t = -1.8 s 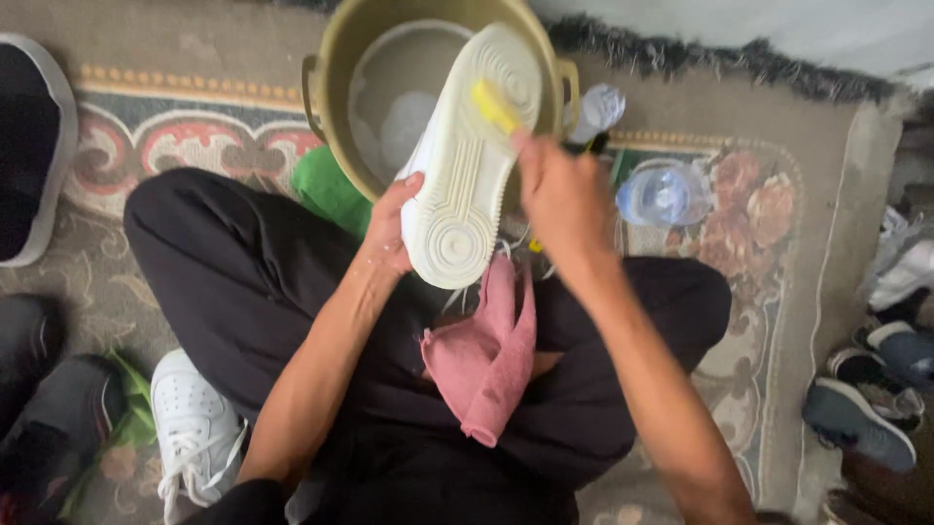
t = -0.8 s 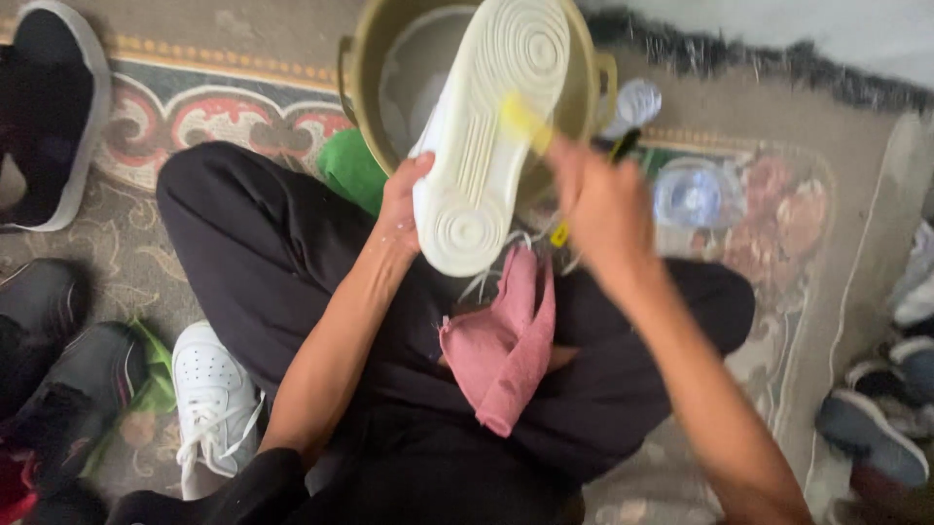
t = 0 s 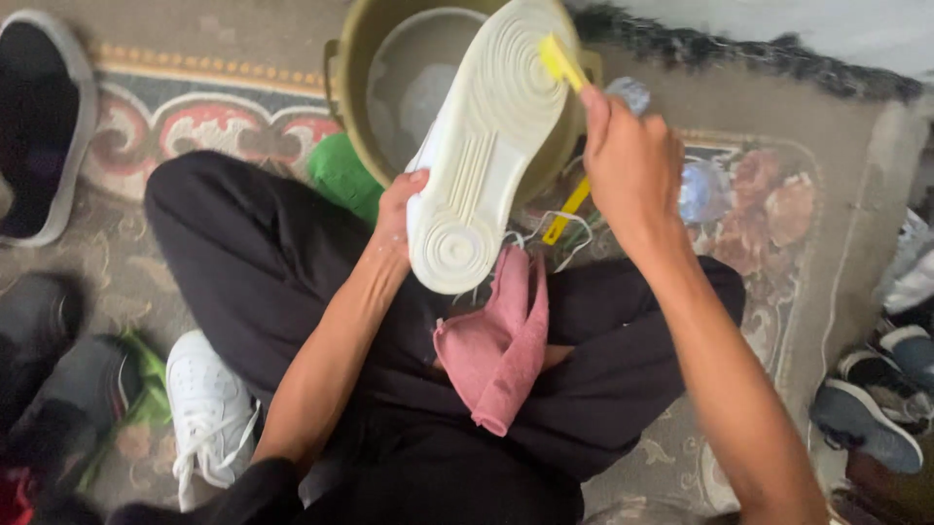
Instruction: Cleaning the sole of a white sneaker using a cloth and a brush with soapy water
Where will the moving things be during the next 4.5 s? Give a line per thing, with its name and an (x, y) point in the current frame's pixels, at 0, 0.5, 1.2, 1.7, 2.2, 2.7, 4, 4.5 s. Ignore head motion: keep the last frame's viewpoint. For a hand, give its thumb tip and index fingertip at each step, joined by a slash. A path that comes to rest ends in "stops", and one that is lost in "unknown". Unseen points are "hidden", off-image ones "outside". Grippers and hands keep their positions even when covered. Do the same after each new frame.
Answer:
white sneaker: (483, 146) (481, 156) (460, 125) (469, 134) (436, 121) (467, 145) (484, 169) (474, 145)
yellow scrubbing brush: (572, 74) (522, 50) (512, 214) (501, 185) (481, 248) (504, 189) (543, 42) (498, 199)
left hand: (422, 179)/(455, 173) (423, 177)/(454, 173) (410, 144)/(441, 136) (422, 154)/(449, 146) (386, 144)/(419, 132) (400, 167)/(428, 160) (434, 199)/(469, 185) (423, 178)/(455, 175)
right hand: (580, 104)/(579, 127) (526, 85)/(526, 122) (518, 233)/(541, 247) (513, 219)/(529, 249) (503, 264)/(518, 281) (515, 205)/(525, 227) (552, 80)/(554, 127) (520, 213)/(536, 217)

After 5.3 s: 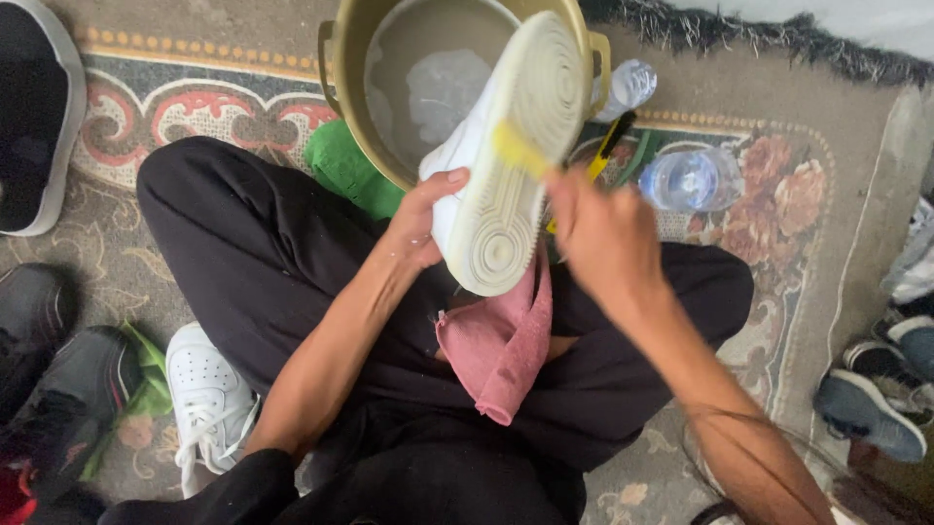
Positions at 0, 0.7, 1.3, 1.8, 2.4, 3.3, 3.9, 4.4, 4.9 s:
white sneaker: (508, 153) (487, 146) (476, 145) (486, 140) (474, 148) (482, 137) (482, 134) (493, 146) (479, 135)
yellow scrubbing brush: (533, 159) (520, 187) (483, 162) (533, 123) (507, 74) (510, 108) (519, 105) (582, 50) (508, 179)
left hand: (458, 176)/(484, 172) (425, 169)/(462, 166) (421, 170)/(454, 167) (428, 161)/(464, 155) (426, 176)/(461, 159) (424, 166)/(452, 165) (422, 159)/(457, 155) (429, 170)/(462, 169) (415, 162)/(449, 159)
right hand: (549, 178)/(559, 200) (543, 198)/(542, 193) (506, 189)/(527, 198) (551, 135)/(556, 185) (530, 100)/(538, 131) (532, 137)/(532, 140) (537, 123)/(537, 157) (573, 87)/(575, 132) (531, 194)/(543, 218)

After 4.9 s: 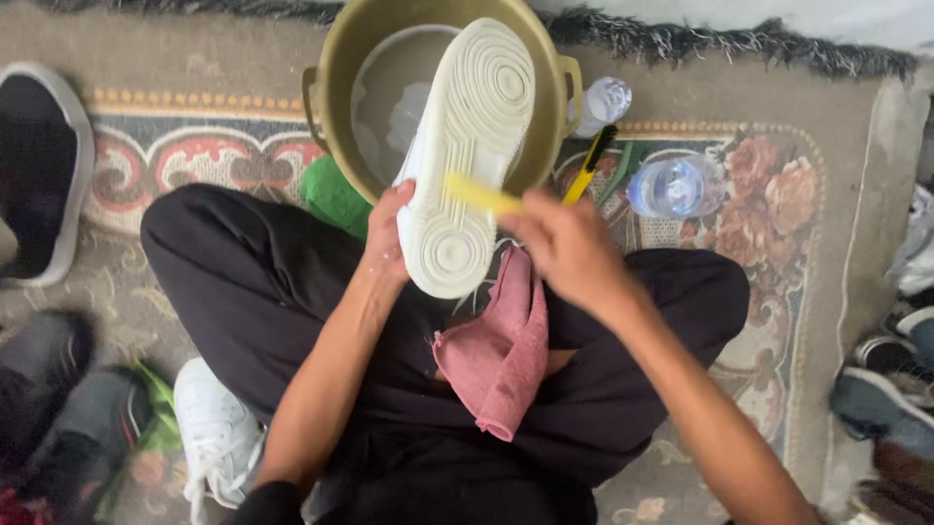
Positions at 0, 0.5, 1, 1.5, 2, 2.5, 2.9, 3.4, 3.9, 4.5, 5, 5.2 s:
white sneaker: (464, 157) (481, 159) (479, 176) (461, 161) (476, 169) (478, 167) (476, 175) (455, 165) (460, 155) (469, 176) (451, 151) (478, 168)
yellow scrubbing brush: (489, 198) (542, 137) (535, 103) (481, 172) (501, 165) (505, 125) (507, 135) (470, 159) (486, 186) (499, 147) (468, 205) (548, 83)
left hand: (403, 187)/(437, 182) (424, 191)/(456, 188) (428, 202)/(462, 196) (415, 197)/(449, 188) (422, 199)/(455, 192) (423, 192)/(456, 185) (423, 200)/(453, 192) (407, 197)/(443, 185) (409, 186)/(445, 177) (414, 197)/(448, 191) (398, 189)/(433, 179) (422, 204)/(455, 197)
right hand: (511, 211)/(526, 234) (547, 160)/(547, 211) (539, 128)/(541, 190) (509, 196)/(512, 252) (518, 185)/(523, 233) (508, 169)/(515, 220) (513, 177)/(518, 232) (493, 192)/(492, 210) (502, 193)/(520, 245) (512, 176)/(505, 211) (495, 208)/(484, 224) (545, 123)/(541, 181)

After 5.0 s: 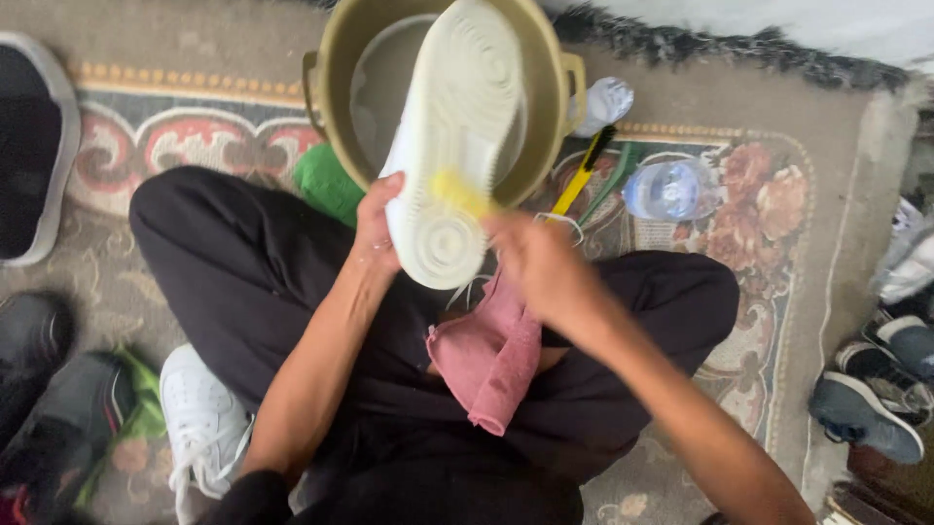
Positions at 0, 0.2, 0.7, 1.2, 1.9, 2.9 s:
white sneaker: (454, 146) (480, 164) (469, 167) (483, 156) (457, 140) (486, 160)
yellow scrubbing brush: (471, 201) (557, 82) (506, 153) (500, 145) (483, 248) (580, 220)
left hand: (399, 183)/(434, 174) (424, 198)/(456, 192) (416, 188)/(451, 186) (426, 193)/(457, 190) (414, 166)/(447, 163) (440, 200)/(477, 172)
right hand: (499, 205)/(485, 221) (553, 122)/(545, 180) (518, 179)/(526, 236) (530, 165)/(533, 231) (510, 261)/(512, 297) (501, 239)/(531, 202)

